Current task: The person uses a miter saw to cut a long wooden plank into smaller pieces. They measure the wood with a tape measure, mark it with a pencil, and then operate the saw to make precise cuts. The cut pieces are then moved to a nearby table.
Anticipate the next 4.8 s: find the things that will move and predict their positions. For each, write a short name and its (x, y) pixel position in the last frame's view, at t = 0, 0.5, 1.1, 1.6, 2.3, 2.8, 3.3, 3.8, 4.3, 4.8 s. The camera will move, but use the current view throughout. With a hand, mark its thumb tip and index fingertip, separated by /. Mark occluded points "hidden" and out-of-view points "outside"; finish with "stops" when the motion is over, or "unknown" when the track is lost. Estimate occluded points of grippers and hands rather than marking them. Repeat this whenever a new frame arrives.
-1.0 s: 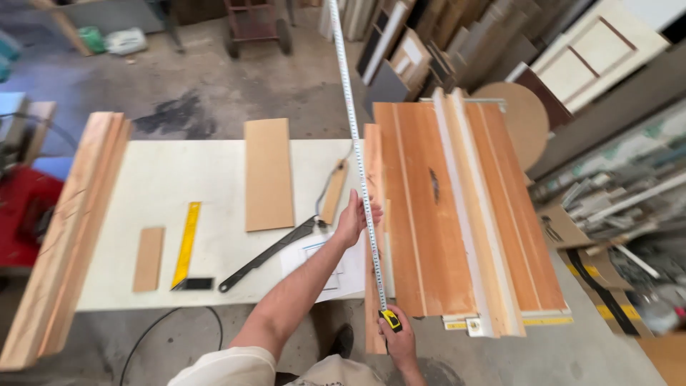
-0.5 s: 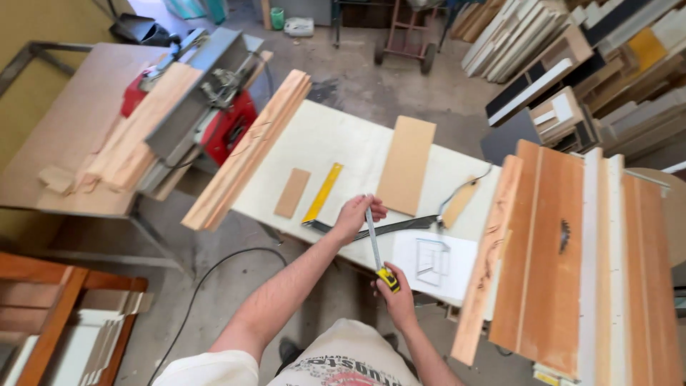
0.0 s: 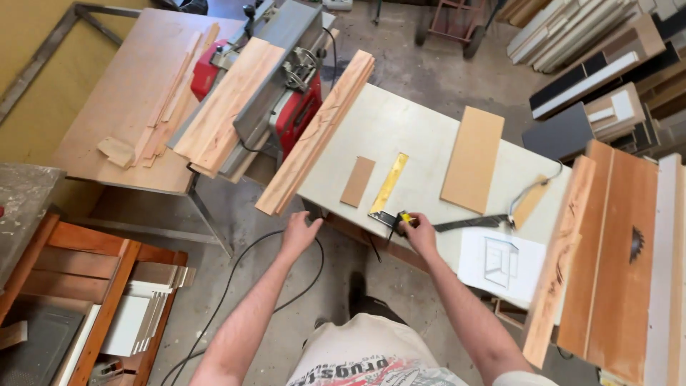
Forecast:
yellow and black tape measure: (406, 220) (413, 204) (385, 207) (337, 211) hidden hidden hidden hidden hidden hidden
long wooden plank with dark marks: (315, 131) (323, 115) (321, 154) (116, 303) outside outside outside outside outside outside
left hand: (321, 218)/(308, 213) (294, 184)/(271, 182) (246, 253)/(235, 231) outside outside outside outside outside outside outside
right hand: (399, 221)/(409, 215) (412, 183)/(418, 182) (403, 91)/(389, 95) (194, 134)/(191, 125) (15, 216)/(19, 218) outside outside outside outside outside

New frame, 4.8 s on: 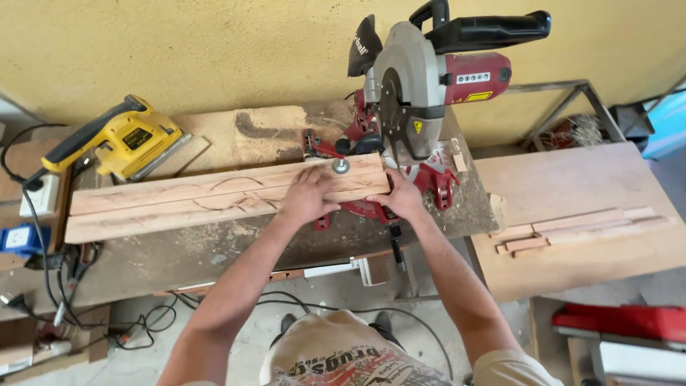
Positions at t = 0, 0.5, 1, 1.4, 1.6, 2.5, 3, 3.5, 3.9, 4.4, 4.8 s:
long wooden plank with dark marks: (229, 206) (249, 204) (240, 205) (239, 210) (223, 212) (236, 202) (238, 201) (239, 202) (237, 202) stops
left hand: (341, 211)/(333, 184) (343, 206)/(336, 178) (224, 205)/(214, 219) (197, 225)/(210, 212) (203, 200)/(214, 202) (219, 190)/(214, 199) (219, 186)/(212, 201) (221, 190)/(211, 205) (219, 187)/(206, 205) (311, 216)/(305, 183) (295, 207)/(318, 186)
right hand: (366, 201)/(384, 173) (370, 200)/(385, 173) (370, 201)/(386, 173) (380, 206)/(398, 175) (383, 201)/(390, 183) (381, 197)/(385, 166) (378, 197)/(385, 167) stops

